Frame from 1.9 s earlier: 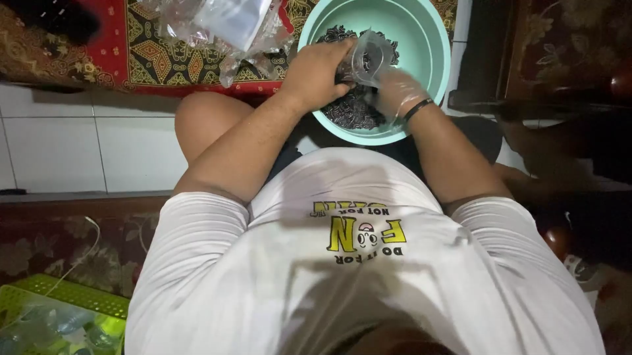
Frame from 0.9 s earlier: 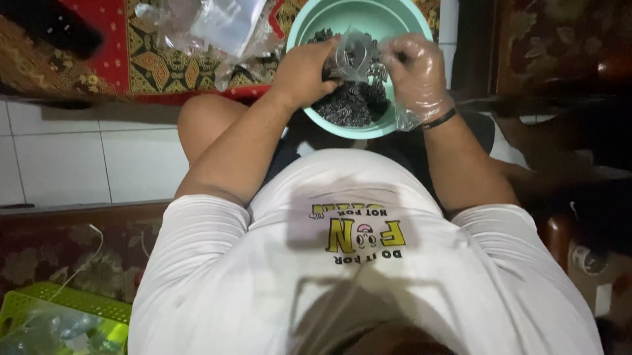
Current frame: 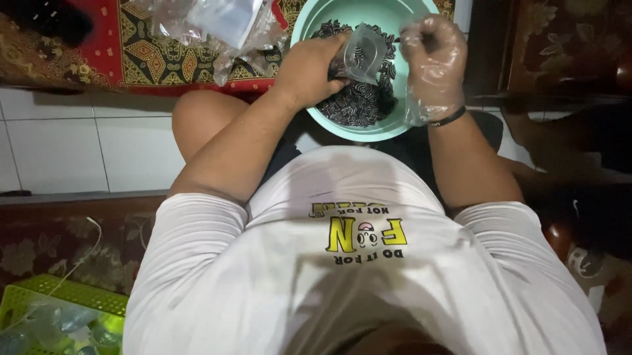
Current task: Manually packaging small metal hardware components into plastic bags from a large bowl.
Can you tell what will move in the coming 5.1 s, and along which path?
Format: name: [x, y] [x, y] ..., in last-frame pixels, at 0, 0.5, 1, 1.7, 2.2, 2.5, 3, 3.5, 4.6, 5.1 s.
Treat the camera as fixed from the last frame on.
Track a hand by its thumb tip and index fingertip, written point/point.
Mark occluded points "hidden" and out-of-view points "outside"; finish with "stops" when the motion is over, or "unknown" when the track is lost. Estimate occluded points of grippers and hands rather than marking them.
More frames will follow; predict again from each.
right hand: [407, 33]/[416, 30] [369, 85]/[365, 74] [364, 86]/[367, 86] [383, 80]/[388, 89] [393, 42]/[391, 37] [397, 42]/[392, 46] [353, 113]/[354, 100] [372, 77]/[374, 86] [360, 118]/[365, 122] [409, 35]/[418, 26]

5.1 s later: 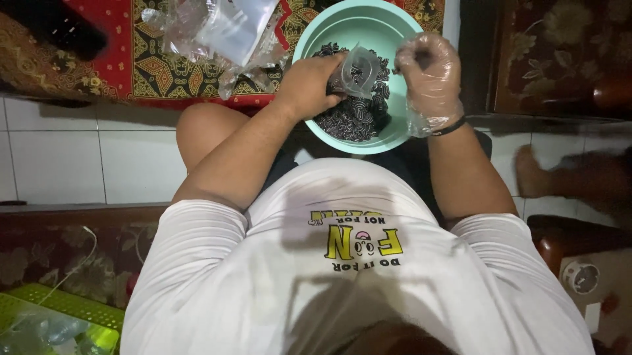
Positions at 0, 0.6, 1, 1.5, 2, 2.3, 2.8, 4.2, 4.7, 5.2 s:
right hand: [401, 56]/[409, 48] [381, 63]/[379, 60] [353, 123]/[363, 131] [401, 59]/[401, 69] [389, 75]/[384, 77] [351, 138]/[349, 140] [368, 121]/[376, 120] [364, 97]/[367, 105] [349, 126]/[356, 131] [397, 61]/[401, 56]

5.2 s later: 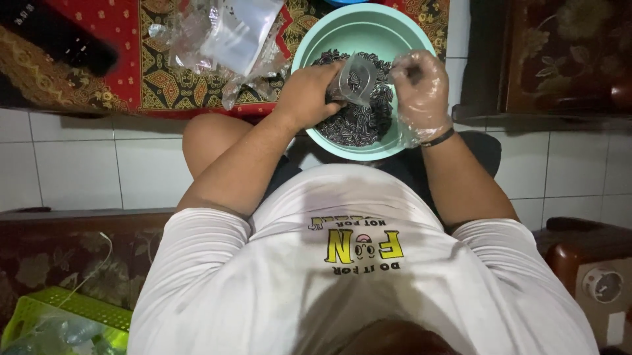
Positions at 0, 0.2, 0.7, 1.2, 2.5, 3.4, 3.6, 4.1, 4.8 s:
right hand: [395, 69]/[399, 63] [378, 80]/[372, 80] [367, 89]/[364, 91] [346, 135]/[353, 129] [397, 69]/[393, 69] [376, 85]/[366, 78] [368, 85]/[361, 81] stops

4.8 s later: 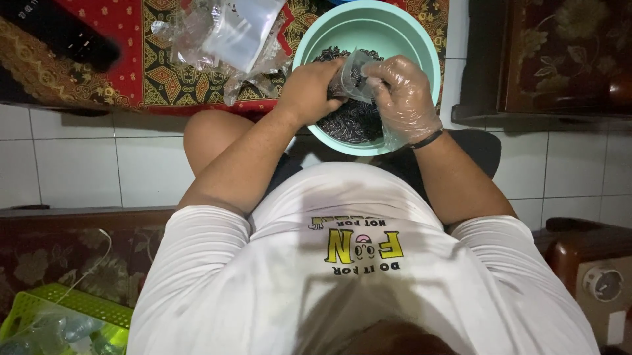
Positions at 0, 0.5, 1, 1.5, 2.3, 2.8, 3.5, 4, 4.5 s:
right hand: [373, 76]/[365, 73] [391, 67]/[385, 68] [359, 129]/[362, 124] [360, 128]/[360, 127] [363, 110]/[360, 112] [362, 106]/[361, 107] [360, 121]/[365, 119] [359, 129]/[375, 128] [359, 120]/[375, 128]

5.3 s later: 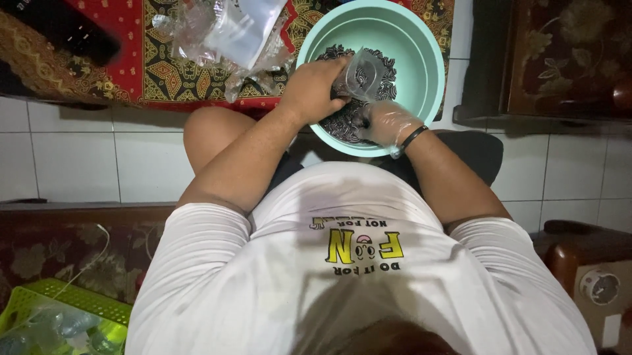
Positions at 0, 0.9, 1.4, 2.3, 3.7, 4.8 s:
left hand: [348, 103]/[349, 55] [348, 104]/[349, 64] [350, 104]/[352, 72] [350, 104]/[352, 66] [348, 103]/[348, 59] [343, 106]/[346, 58]
right hand: [357, 133]/[357, 128] [391, 83]/[389, 82] [388, 80]/[384, 72] [378, 75]/[371, 70] [355, 138]/[372, 139] [391, 79]/[396, 73]

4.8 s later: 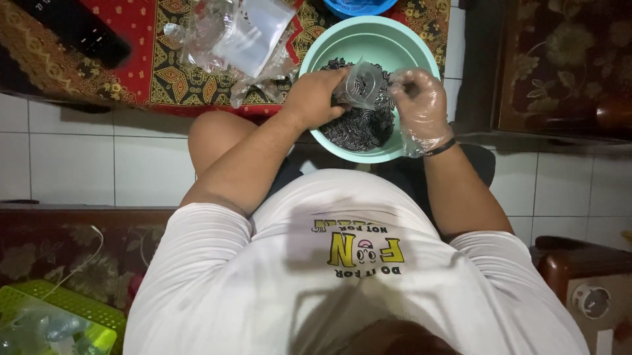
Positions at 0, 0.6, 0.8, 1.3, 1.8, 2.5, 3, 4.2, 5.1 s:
right hand: [392, 87]/[397, 81] [389, 82]/[390, 78] [385, 84]/[379, 76] [385, 87]/[378, 78] [383, 87]/[378, 75] [381, 83]/[375, 78] [392, 83]/[386, 77] [362, 143]/[370, 149] [376, 109]/[372, 109]

